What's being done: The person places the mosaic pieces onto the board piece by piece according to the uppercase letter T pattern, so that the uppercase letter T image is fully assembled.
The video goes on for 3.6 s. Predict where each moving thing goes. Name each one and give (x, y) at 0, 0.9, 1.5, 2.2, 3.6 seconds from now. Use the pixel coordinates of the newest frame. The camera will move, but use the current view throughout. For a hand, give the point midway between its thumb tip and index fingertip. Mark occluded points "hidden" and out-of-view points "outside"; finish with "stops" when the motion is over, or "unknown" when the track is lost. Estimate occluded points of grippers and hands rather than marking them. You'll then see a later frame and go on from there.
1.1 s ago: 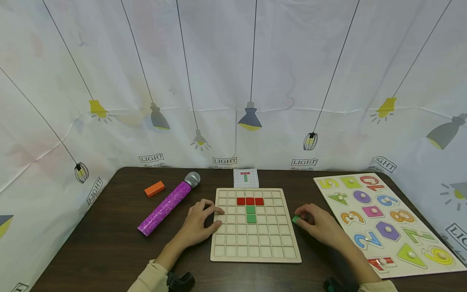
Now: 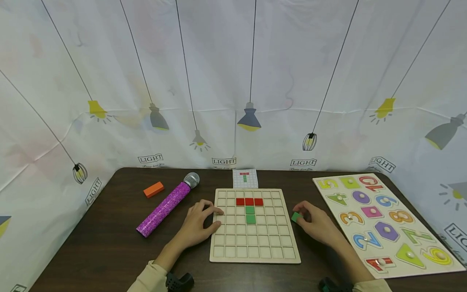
green square mosaic tile: (296, 217) (281, 216) (272, 218) (261, 221) (252, 229)
right hand: (301, 212) (290, 210) (280, 212) (270, 216) (262, 223)

